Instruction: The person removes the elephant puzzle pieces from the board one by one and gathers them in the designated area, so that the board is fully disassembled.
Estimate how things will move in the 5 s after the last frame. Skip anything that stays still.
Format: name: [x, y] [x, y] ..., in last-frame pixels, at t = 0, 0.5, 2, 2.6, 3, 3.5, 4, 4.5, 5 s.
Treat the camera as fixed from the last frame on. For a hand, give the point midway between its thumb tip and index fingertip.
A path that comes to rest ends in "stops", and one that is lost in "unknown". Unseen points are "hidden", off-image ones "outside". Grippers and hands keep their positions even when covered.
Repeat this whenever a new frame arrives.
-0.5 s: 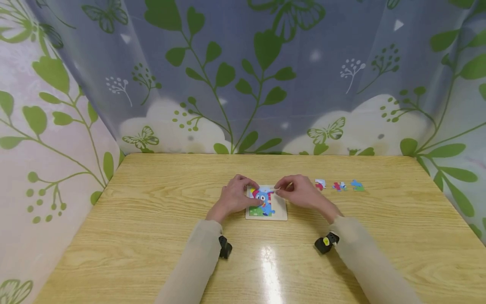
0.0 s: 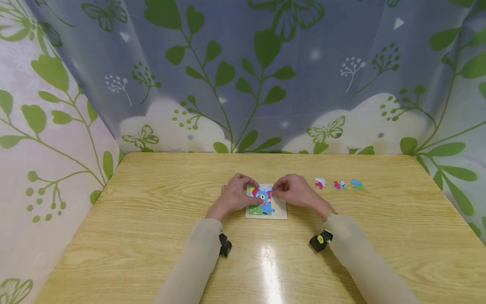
pale blue puzzle piece with red tabs: [265, 190] [265, 190] [265, 189] [265, 189] [265, 189] [264, 189] [266, 189] [279, 191] [292, 194]
right hand: [272, 191] [270, 192] [268, 190] [268, 189] [269, 188] [269, 187] [271, 186] [284, 187] [295, 190]

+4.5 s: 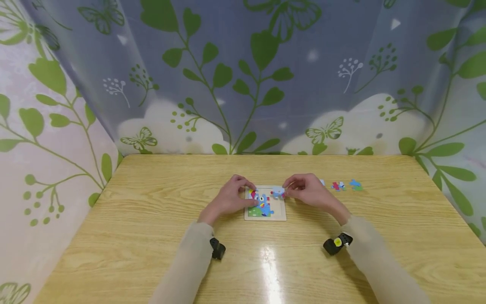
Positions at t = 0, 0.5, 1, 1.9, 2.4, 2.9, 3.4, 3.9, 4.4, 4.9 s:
pale blue puzzle piece with red tabs: [278, 193] [290, 195] [300, 197] [320, 200] stops
left hand: [256, 194] [256, 202] stops
right hand: [283, 189] [294, 191] [303, 193] [320, 195] [324, 196] [324, 196] [321, 194] [311, 194] [300, 194] [288, 195]

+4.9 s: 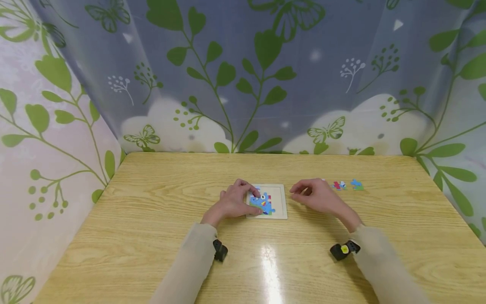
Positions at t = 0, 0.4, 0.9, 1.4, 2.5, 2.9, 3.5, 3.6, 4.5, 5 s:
right hand: [289, 194] [280, 195] [271, 196] [269, 197] stops

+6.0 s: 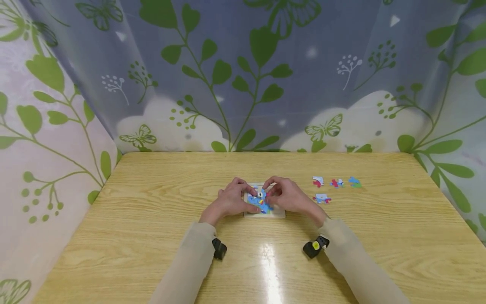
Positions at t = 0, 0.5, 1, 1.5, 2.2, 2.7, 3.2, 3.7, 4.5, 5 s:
blue puzzle piece with elephant eye: [261, 197] [265, 195] [279, 194] [295, 196] [314, 196] [327, 197] [339, 199] [342, 199] stops
right hand: [264, 193] [267, 190] [280, 188] [295, 189] [313, 189] [325, 190] [335, 191] [339, 192] [341, 193] [332, 192]

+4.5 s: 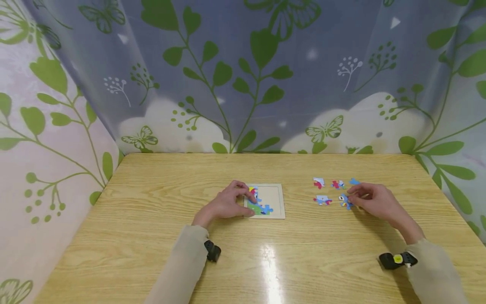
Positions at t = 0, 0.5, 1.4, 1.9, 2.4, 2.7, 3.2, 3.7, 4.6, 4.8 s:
right hand: [342, 194] [333, 194] [304, 194] [291, 197] [281, 199] [275, 201] [270, 204] [267, 206] stops

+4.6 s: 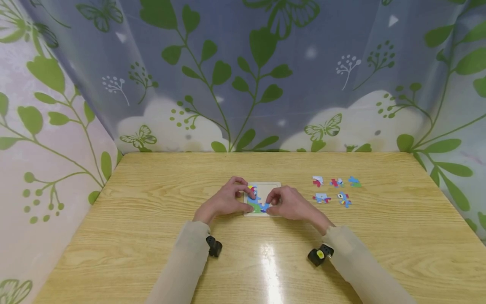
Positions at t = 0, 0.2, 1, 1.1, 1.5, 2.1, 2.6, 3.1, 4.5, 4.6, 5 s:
blue and green puzzle piece with elephant foot: [264, 208] [263, 208] [263, 208] [263, 208] [263, 208] [265, 207] [268, 205] [275, 203] [324, 197] [327, 198] [341, 198]
right hand: [267, 206] [267, 205] [267, 205] [267, 205] [267, 205] [269, 203] [273, 201] [280, 200] [326, 193] [329, 193] [342, 194]

